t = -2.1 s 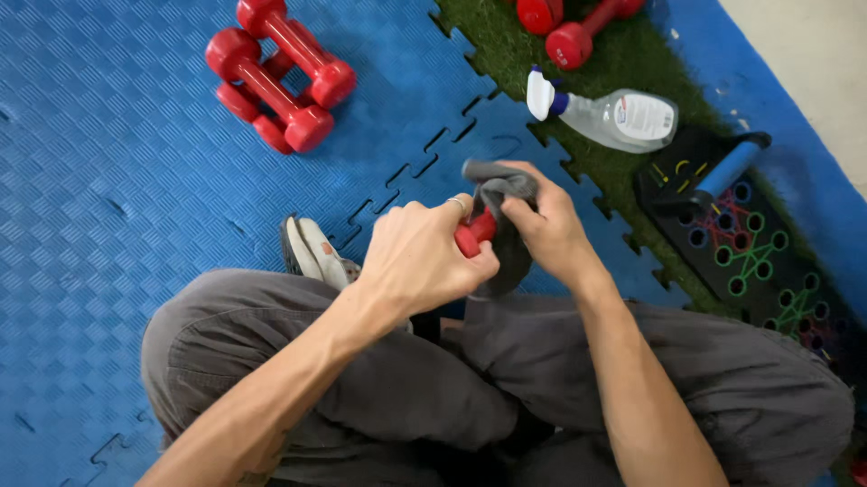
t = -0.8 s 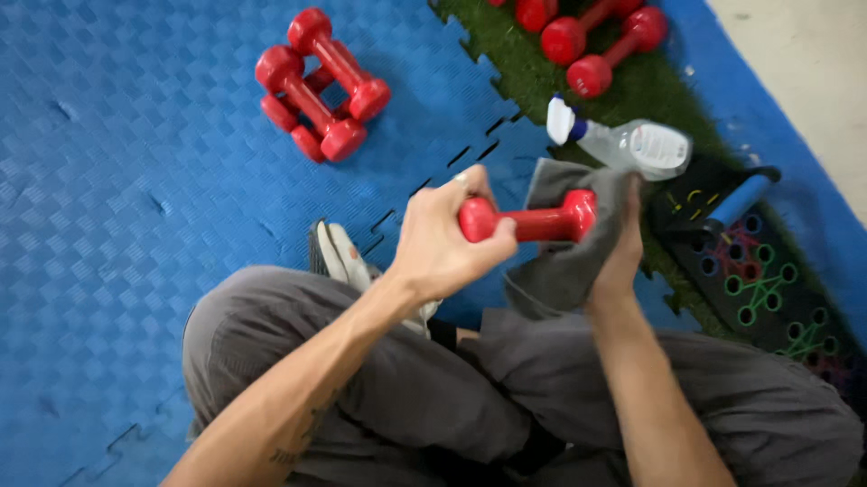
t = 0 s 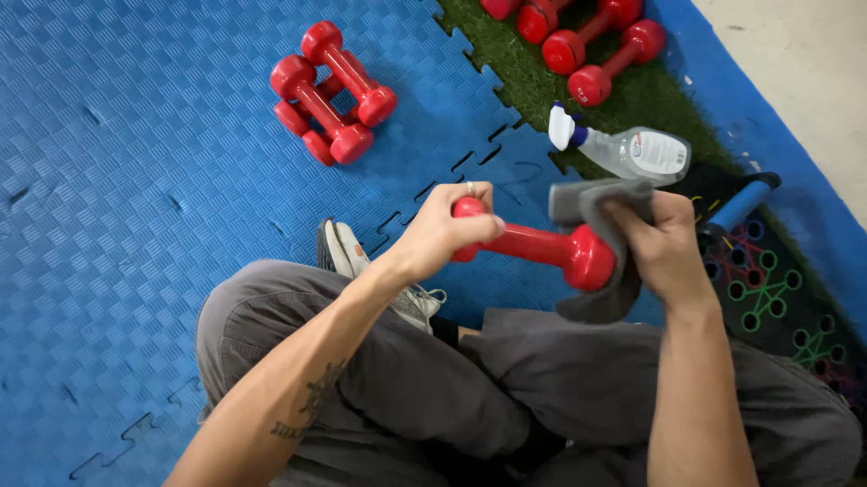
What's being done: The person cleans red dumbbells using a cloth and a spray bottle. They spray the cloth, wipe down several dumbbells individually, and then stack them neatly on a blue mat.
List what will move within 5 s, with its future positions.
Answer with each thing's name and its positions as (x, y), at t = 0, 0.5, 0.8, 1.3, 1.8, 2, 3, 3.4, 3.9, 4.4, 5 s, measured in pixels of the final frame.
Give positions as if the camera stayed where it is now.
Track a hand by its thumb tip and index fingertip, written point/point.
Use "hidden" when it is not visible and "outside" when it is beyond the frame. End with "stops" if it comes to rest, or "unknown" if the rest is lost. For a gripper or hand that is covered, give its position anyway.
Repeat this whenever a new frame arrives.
small red dumbbell: (531, 245) (501, 197) (423, 143) (320, 56) (322, 70) (323, 75) (313, 69) (319, 74) (326, 80) (327, 82) (348, 92)
gray cloth: (606, 237) (548, 253) stops
left hand: (505, 239)/(487, 239) (476, 190)/(442, 197) (395, 154)/(380, 152) (306, 110)/(285, 84) (317, 128)/(282, 96) (316, 132)/(281, 99) (298, 133)/(269, 89) (318, 146)/(277, 91) (325, 149)/(283, 90) (324, 147)/(298, 99) (345, 159)/(325, 103)
right hand: (590, 209)/(593, 221) (582, 258)/(566, 161) (462, 162)/(476, 103) (345, 56)/(332, 5) (346, 69)/(330, 17) (348, 71)/(333, 16) (333, 54)/(338, 20) (344, 65)/(343, 20) (354, 68)/(362, 13) (338, 54)/(336, 26) (368, 64)/(357, 34)

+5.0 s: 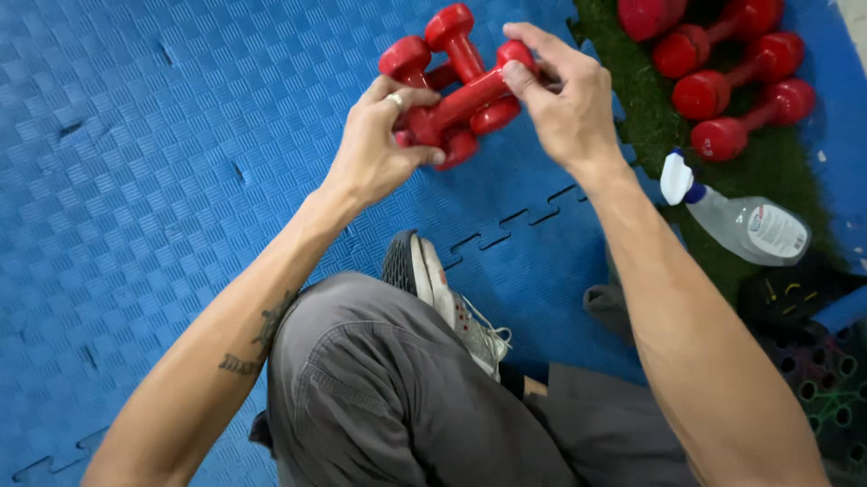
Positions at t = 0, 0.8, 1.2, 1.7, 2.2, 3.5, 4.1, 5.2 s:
red dumbbell with a dark ring: (718, 32) (718, 32) (718, 32) (718, 32) hidden (564, 264) hidden (564, 339)
gray cloth: (607, 308) (607, 308) (607, 308) (607, 308) (607, 308) (622, 306) (552, 261) (624, 246)
clear spray bottle with white nozzle: (742, 223) (742, 223) (742, 223) (742, 223) (742, 223) (742, 223) (742, 223) (763, 243)
left hand: (444, 172)/(439, 105) (487, 147)/(482, 71) (693, 187)/(697, 159) (696, 178)/(736, 119) (680, 106)/(714, 31) (598, 248)/(572, 222) (559, 290)/(560, 272) (491, 328)/(542, 276)
right hand: (510, 76)/(506, 38) (620, 93)/(628, 52) (763, 132)/(766, 122) (725, 115)/(721, 145) (697, 21)/(699, 47) (628, 306)/(632, 280) (595, 329)/(598, 286) (698, 217)/(707, 173)

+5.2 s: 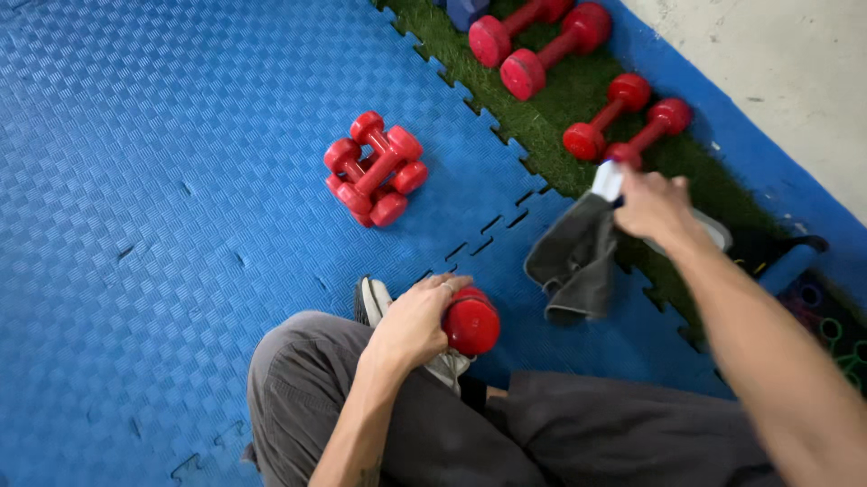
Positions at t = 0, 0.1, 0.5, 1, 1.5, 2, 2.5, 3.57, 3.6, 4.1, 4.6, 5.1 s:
red dumbbell with a dark ring: (466, 319) (464, 319) (480, 336) stops
gray cloth: (576, 257) (599, 238) (573, 245) (575, 228) (617, 231) (604, 269) (606, 333) (493, 260) (492, 259) (419, 224) (383, 235) (416, 232)
clear spray bottle with white nozzle: (671, 223) (669, 214) (694, 280) (724, 294) (722, 267) (693, 269) (729, 284) (665, 320) (668, 315) (580, 348) (586, 325) (661, 206)
left hand: (438, 336)/(475, 287) (441, 336)/(472, 288) (437, 316)/(472, 269) (561, 265)/(573, 257) (649, 182)/(644, 183) (594, 240)/(592, 234) (649, 324)/(646, 300) (483, 238)/(484, 245) (482, 240)/(484, 248) (389, 203)/(400, 216) (340, 215)/(367, 225) (367, 221)/(380, 236)
right hand: (624, 217)/(622, 181) (642, 199)/(645, 171) (647, 239)/(655, 226) (667, 262)/(678, 248) (678, 233)/(707, 217) (657, 261)/(672, 237) (703, 268)/(709, 246) (599, 306)/(620, 316) (606, 298)/(627, 313) (528, 355)/(552, 359) (530, 331)/(553, 337) (642, 215)/(680, 190)

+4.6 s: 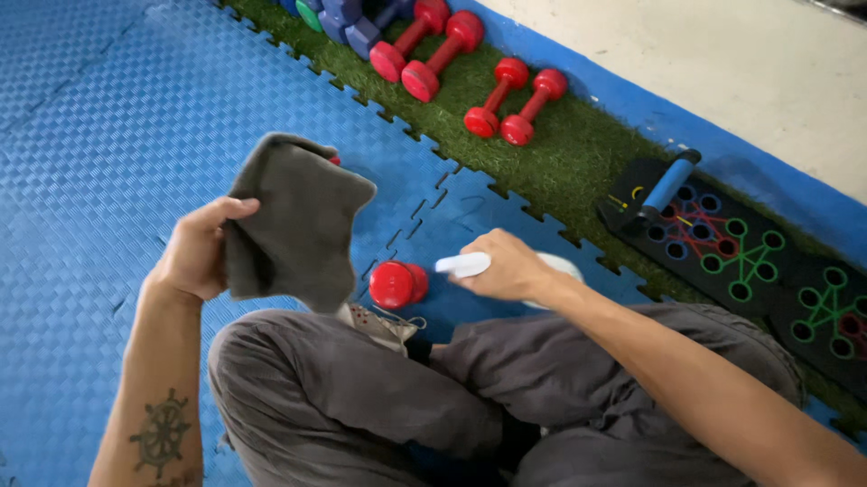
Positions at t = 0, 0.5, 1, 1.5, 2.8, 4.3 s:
red dumbbell with a dark ring: (398, 284) (398, 284) (398, 284) (398, 284) (398, 284) (445, 240)
gray cloth: (295, 223) (322, 215) (359, 230) (414, 238) (462, 264) (491, 247)
clear spray bottle with white nozzle: (515, 275) (558, 160) stops
left hand: (253, 212)/(286, 220) (277, 213)/(298, 228) (333, 223)/(348, 231) (349, 225)/(350, 233) (396, 228)/(394, 234) (443, 271)/(426, 233)
right hand: (456, 285)/(477, 286) (528, 168)/(556, 141) (560, 165)/(562, 148) (481, 209)/(472, 188) (527, 206)/(505, 243) (493, 197)/(478, 206)

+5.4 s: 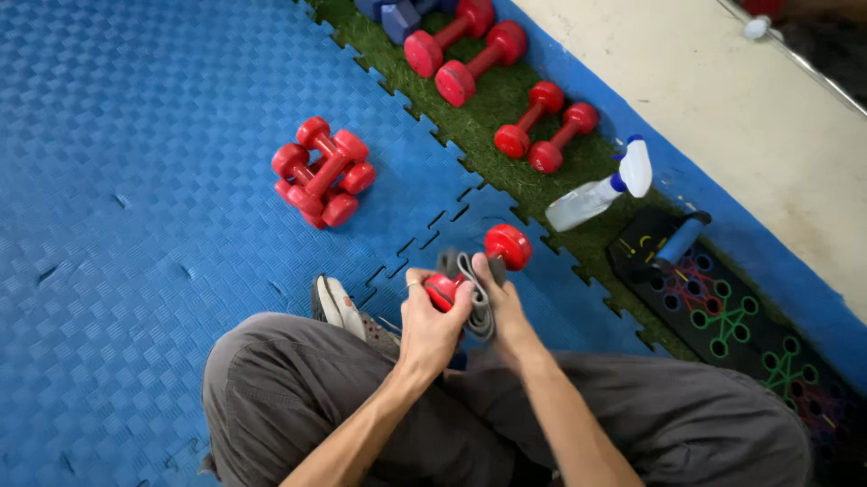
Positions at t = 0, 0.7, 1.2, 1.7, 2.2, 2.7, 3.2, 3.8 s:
red dumbbell with a dark ring: (473, 269) (487, 291) (472, 291) (485, 334) (464, 287) (506, 304) (448, 364) (416, 291)
gray cloth: (475, 289) (517, 292) (514, 281) (519, 314) (516, 268) (558, 262) (470, 292) (573, 305)
left hand: (473, 290)/(443, 285) (496, 324)/(469, 303) (459, 290)/(448, 286) (504, 378)/(487, 322) (440, 284)/(438, 303) (490, 315)/(495, 325) (494, 358)/(497, 359) (431, 284)/(422, 286)
right hand: (477, 264)/(464, 290) (515, 250)/(511, 257) (538, 265)/(512, 236) (495, 302)/(487, 297) (521, 283)/(551, 238) (547, 286)/(577, 243) (474, 332)/(485, 267) (546, 293)/(537, 247)

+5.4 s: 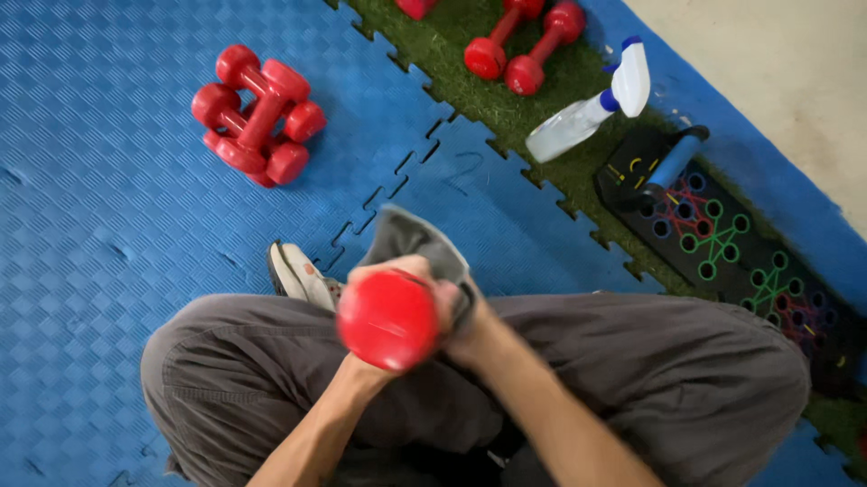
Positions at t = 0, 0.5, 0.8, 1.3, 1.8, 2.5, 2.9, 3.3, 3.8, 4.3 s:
red dumbbell with a dark ring: (398, 314) (387, 318) (413, 280) (442, 283) (416, 286) (436, 276) (418, 275) (341, 240) (197, 74) (222, 82)
gray cloth: (423, 254) (439, 271) (468, 272) (518, 263) (481, 279) (509, 263) (507, 194) (461, 270) stops
left hand: (432, 293)/(399, 311) (437, 295)/(417, 325) (457, 325)/(426, 224) (422, 275)/(418, 268) (409, 274)/(402, 271) (409, 262)/(404, 262) (407, 282)/(399, 268) (311, 248)/(290, 236) (153, 99)/(158, 100) (207, 115)/(188, 109)
right hand: (390, 308)/(412, 282) (425, 281)/(408, 271) (444, 301)/(453, 279) (528, 254)/(508, 237) (490, 281)/(471, 262) (502, 270)/(501, 230) (500, 198)/(511, 192) (456, 240)/(431, 175) (220, 42)/outside (226, 50)/(214, 29)

